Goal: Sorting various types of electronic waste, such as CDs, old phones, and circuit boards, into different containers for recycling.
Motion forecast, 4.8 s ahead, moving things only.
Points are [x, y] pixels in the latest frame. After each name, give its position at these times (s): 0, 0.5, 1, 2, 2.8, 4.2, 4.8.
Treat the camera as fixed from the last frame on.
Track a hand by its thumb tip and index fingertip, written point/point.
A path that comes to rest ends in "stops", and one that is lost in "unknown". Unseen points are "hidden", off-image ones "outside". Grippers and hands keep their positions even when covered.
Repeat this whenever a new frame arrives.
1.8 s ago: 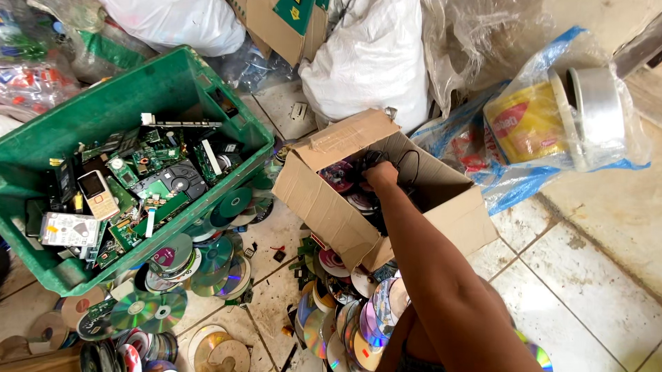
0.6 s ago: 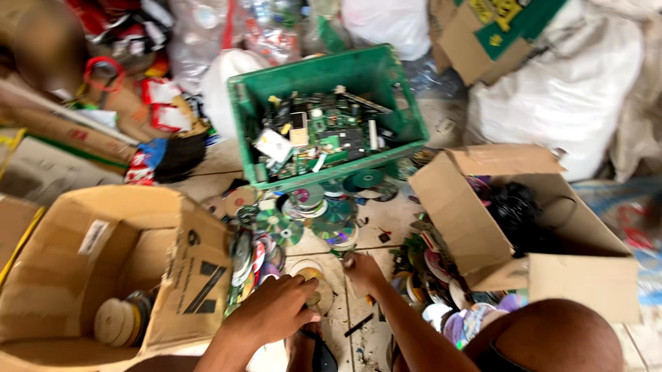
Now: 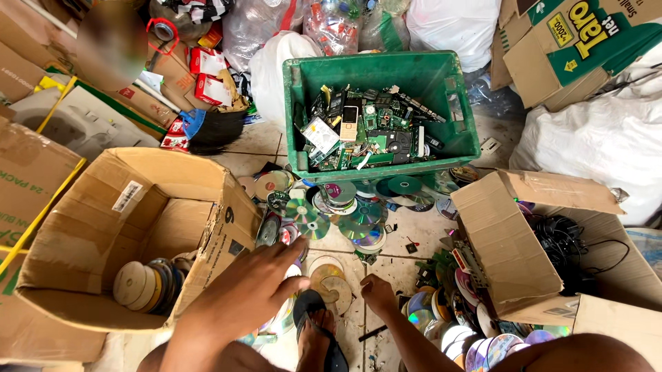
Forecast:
disc stack with black and blue label: [362, 218] [362, 218] [359, 220] [333, 218] [334, 229] [286, 225] [130, 262]
left hand: [309, 283]/[309, 243] [326, 302]/[322, 255] [325, 279]/[328, 256] [320, 240]/[311, 172] [324, 274]/[324, 185] [280, 273]/[269, 183] [159, 282]/[94, 253]
right hand: [367, 286]/[360, 286] [355, 232]/[362, 212] [344, 233]/[361, 216] [357, 212]/[342, 205] [361, 228]/[346, 214] [348, 224]/[333, 211] [198, 247]/[198, 234]

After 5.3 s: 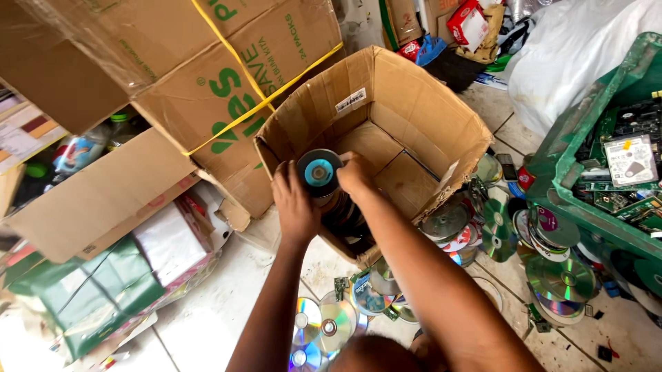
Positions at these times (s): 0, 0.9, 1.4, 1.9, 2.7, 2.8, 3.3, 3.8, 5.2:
disc stack with black and blue label: [319, 173] [326, 192] stops
disc stack with yellow label: [560, 277] [560, 277] [560, 277] [560, 277] [560, 277] [560, 277] [555, 280] [568, 286] outside
left hand: [319, 196]/[293, 159] [306, 192]/[305, 174] [525, 212]/[510, 157] outside [609, 337]/[626, 316] [613, 338]/[634, 316] [605, 349]/[629, 323] [630, 353]/[641, 323] outside
right hand: [340, 173]/[338, 163] [390, 194]/[391, 176] [539, 326]/[539, 315] [545, 328]/[568, 315] [543, 292]/[576, 286] [542, 293]/[578, 286] [542, 286]/[593, 270] [559, 288]/[603, 285] outside

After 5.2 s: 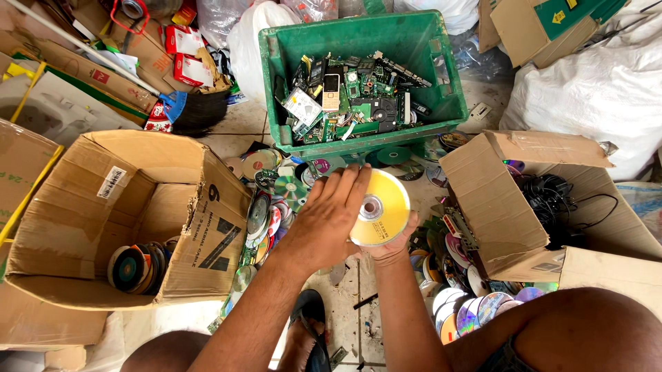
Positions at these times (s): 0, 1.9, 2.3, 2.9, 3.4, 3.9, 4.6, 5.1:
disc stack with yellow label: [374, 208] [132, 262] [123, 272] stops
disc stack with dark Motherboard label: hidden [346, 193] [346, 193] [346, 193] [346, 193] [347, 194] [276, 202] [280, 185]
right hand: [415, 208]/[367, 190] [149, 254]/[149, 256] [142, 256]/[151, 253] [338, 216]/[335, 214] [347, 193]/[369, 189] [352, 196]/[365, 196] [296, 204]/[299, 196] [318, 187]/[320, 177]

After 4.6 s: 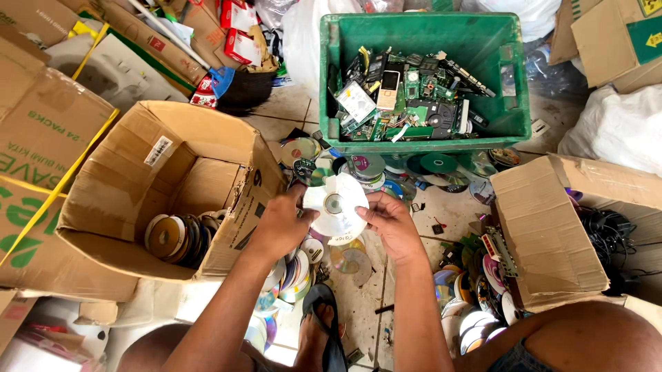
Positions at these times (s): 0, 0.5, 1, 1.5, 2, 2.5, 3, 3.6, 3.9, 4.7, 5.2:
disc stack with dark Motherboard label: [336, 205] [351, 192] [372, 189] [321, 197] [278, 211] [203, 220] [168, 227] [174, 241] [170, 238] stops
left hand: [313, 211]/[304, 196] [322, 202]/[330, 209] [347, 201]/[345, 209] [362, 285]/[363, 279] [358, 275]/[345, 282] [187, 230]/[190, 210] [208, 203]/[174, 191] [248, 216]/[238, 224] [246, 211]/[234, 208] [348, 210]/[349, 200] [332, 196]/[328, 188]
right hand: [355, 209]/[358, 201] [384, 197]/[385, 186] [418, 189]/[400, 178] [346, 204]/[347, 190] [307, 218]/[311, 197] [238, 213]/[237, 193] [179, 215]/[173, 207] [195, 230]/[200, 225] [174, 226]/[165, 212] [363, 260]/[366, 250] [335, 267]/[346, 225]

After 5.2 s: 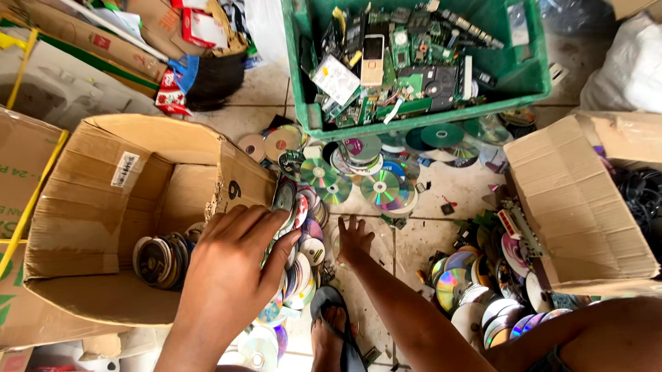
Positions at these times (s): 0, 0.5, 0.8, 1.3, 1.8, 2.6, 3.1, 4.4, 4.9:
stack of worn golden discs: [350, 243] [356, 245] [359, 226] [361, 198] [367, 223] [336, 216] [305, 219] [154, 259] [146, 262]
left hand: [295, 235]/[289, 222] [297, 232]/[291, 219] [297, 236]/[292, 224] [339, 247]/[305, 189] [340, 251]/[324, 184] [304, 224]/[304, 188] [280, 237]/[266, 190] unknown
right hand: [335, 264]/[341, 217] [359, 233]/[364, 222] [360, 220]/[365, 216] [385, 189]/[388, 188] [397, 214]/[405, 167] [357, 229]/[375, 172] [344, 223]/[352, 176] [162, 243]/[169, 231] [187, 233]/[169, 219]

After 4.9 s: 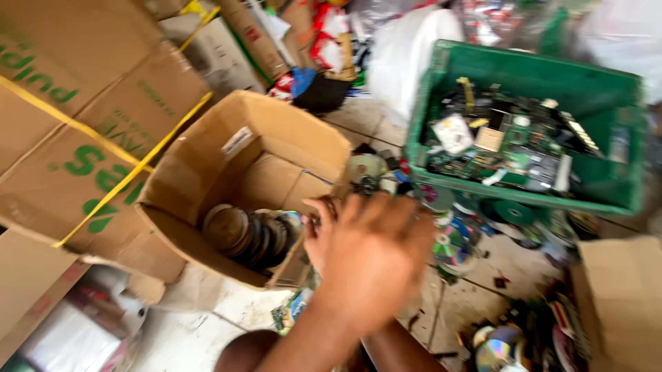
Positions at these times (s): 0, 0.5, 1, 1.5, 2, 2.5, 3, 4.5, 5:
disc stack with white GT-PRO label: [448, 244] [448, 244] [448, 244] [448, 244] [454, 243] [494, 282] [516, 286] [516, 275] [512, 274]
left hand: [426, 239]/[427, 229] [485, 271]/[481, 264] [488, 286]/[479, 279] [467, 276]/[458, 262] [469, 275]/[462, 263] [506, 345]/[530, 247] [514, 339]/[559, 255] [534, 340]/[553, 247] [527, 336]/[550, 244]
right hand: [308, 214]/[303, 197] [443, 287]/[440, 278] [435, 286]/[449, 270] [424, 245]/[452, 221] [445, 239]/[462, 236] [529, 294]/[485, 256] [565, 301]/[542, 280] [573, 296]/[554, 266] [565, 293]/[547, 261]

